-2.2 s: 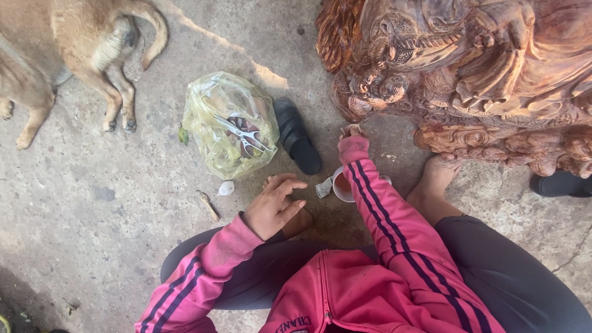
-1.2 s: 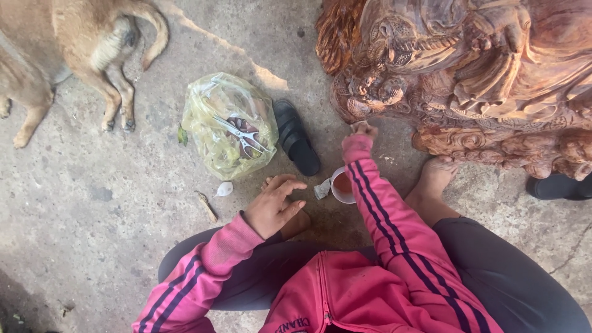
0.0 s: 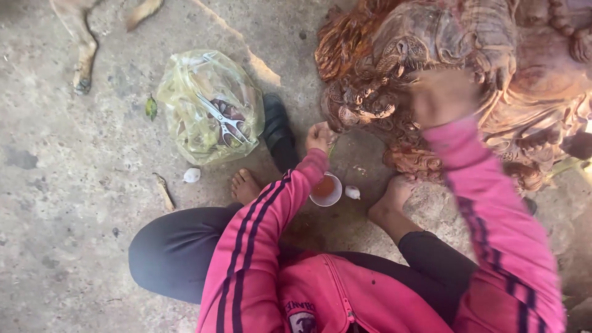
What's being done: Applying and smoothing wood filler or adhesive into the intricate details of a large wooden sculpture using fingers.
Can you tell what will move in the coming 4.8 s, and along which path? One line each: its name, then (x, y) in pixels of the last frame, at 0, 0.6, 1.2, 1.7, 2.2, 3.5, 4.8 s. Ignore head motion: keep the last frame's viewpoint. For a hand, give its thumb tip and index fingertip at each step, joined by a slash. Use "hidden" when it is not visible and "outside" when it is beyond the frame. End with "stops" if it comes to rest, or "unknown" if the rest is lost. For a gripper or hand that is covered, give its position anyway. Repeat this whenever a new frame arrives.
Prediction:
left hand: (324, 127)/(323, 124) (336, 127)/(335, 129) (336, 127)/(336, 127) (340, 135)/(338, 134) (339, 134)/(334, 133) (330, 124)/(327, 124) (332, 136)/(331, 132)
right hand: (416, 86)/(411, 75) (478, 41)/(490, 25) (483, 35)/(493, 23) (489, 38)/(498, 26) (493, 38)/(502, 25) stops

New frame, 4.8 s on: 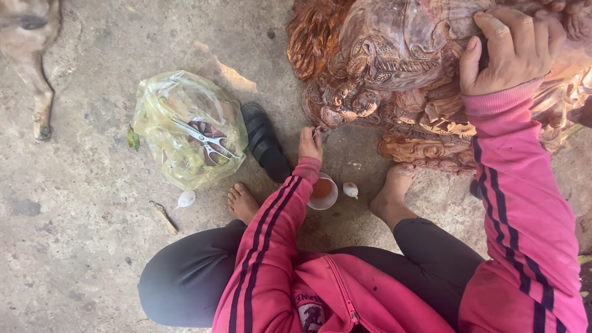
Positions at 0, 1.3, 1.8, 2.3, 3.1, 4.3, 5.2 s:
small folded piece of sandpaper: (318, 134) (314, 133) (316, 132) (311, 133) (313, 123) (311, 115) (314, 115)
left hand: (318, 134)/(315, 130) (314, 130)/(313, 130) (315, 126)/(313, 129) (311, 127)/(311, 134) (306, 114)/(307, 119) (315, 112)/(311, 109) (319, 110)/(318, 108)

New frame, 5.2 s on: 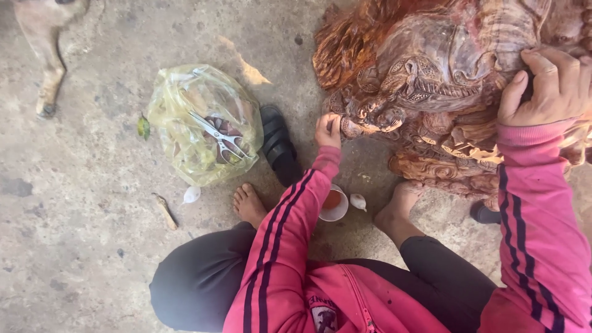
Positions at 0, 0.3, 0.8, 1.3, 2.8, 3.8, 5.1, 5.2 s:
small folded piece of sandpaper: (333, 124) (335, 140) (333, 121) (331, 126) (326, 123) (332, 128) (346, 142) (344, 137)
left hand: (339, 119)/(338, 117) (340, 134)/(338, 133) (337, 115)/(335, 116) (336, 119)/(334, 118) (334, 118)/(332, 117) (332, 126)/(335, 121) (351, 139)/(347, 140) (349, 136)/(345, 137)
right hand: (528, 63)/(531, 50) (523, 66)/(525, 54) (517, 65)/(519, 52) (516, 69)/(518, 56) (526, 66)/(529, 53) (529, 64)/(536, 50) (536, 66)/(543, 55) (538, 66)/(545, 56)

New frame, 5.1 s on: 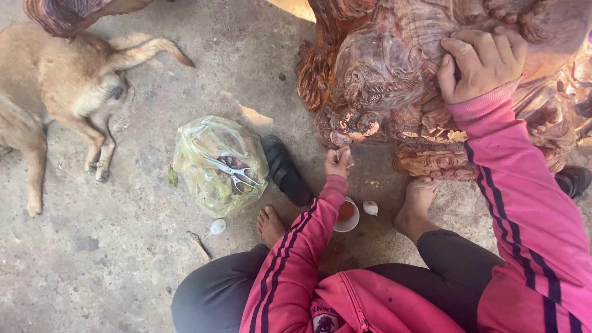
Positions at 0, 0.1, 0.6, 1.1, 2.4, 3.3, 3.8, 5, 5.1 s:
small folded piece of sandpaper: (342, 154) (338, 150) (339, 140) (319, 125) (318, 119) (314, 118) (311, 115) (313, 133) (301, 133)
left hand: (347, 151)/(343, 152) (343, 148)/(340, 149) (334, 139)/(325, 145) (323, 121)/(316, 125) (323, 119)/(320, 123) (318, 114)/(314, 121) (312, 110)/(308, 116) (315, 127)/(311, 135) (308, 126)/(305, 132)

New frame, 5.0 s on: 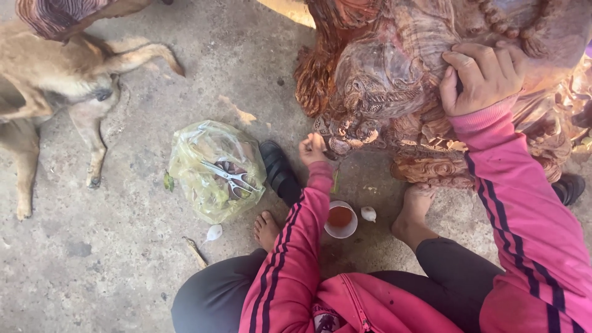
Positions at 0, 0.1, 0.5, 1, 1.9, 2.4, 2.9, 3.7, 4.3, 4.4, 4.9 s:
small folded piece of sandpaper: (314, 142) (302, 142) (318, 138) (316, 143) (314, 144) (306, 140) (317, 151) (313, 144) (330, 157) (323, 153) (327, 150)
left hand: (316, 136)/(312, 144) (309, 134)/(306, 141) (319, 137)/(317, 134) (321, 143)/(318, 140) (312, 147)/(318, 140) (308, 141)/(307, 139) (316, 147)/(314, 147) (317, 141)/(316, 137) (330, 152)/(327, 149) (322, 147)/(321, 146) (323, 147)/(323, 147)

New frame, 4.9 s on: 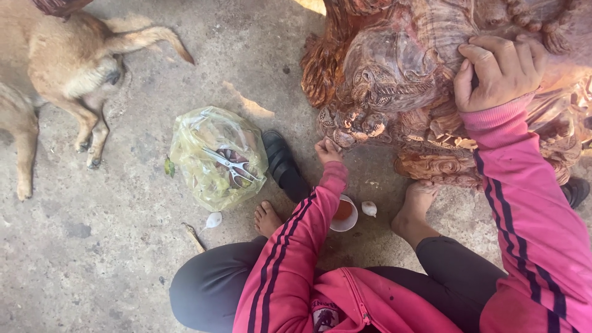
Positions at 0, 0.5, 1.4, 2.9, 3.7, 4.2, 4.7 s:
small folded piece of sandpaper: (331, 144) (336, 155) (324, 116) (320, 124) (324, 120) (326, 110) (328, 109)
left hand: (327, 140)/(327, 140) (335, 148)/(335, 149) (328, 116)/(324, 117) (323, 124)/(318, 121) (328, 117)/(323, 119) (332, 108)/(329, 102) (331, 108)/(330, 103)

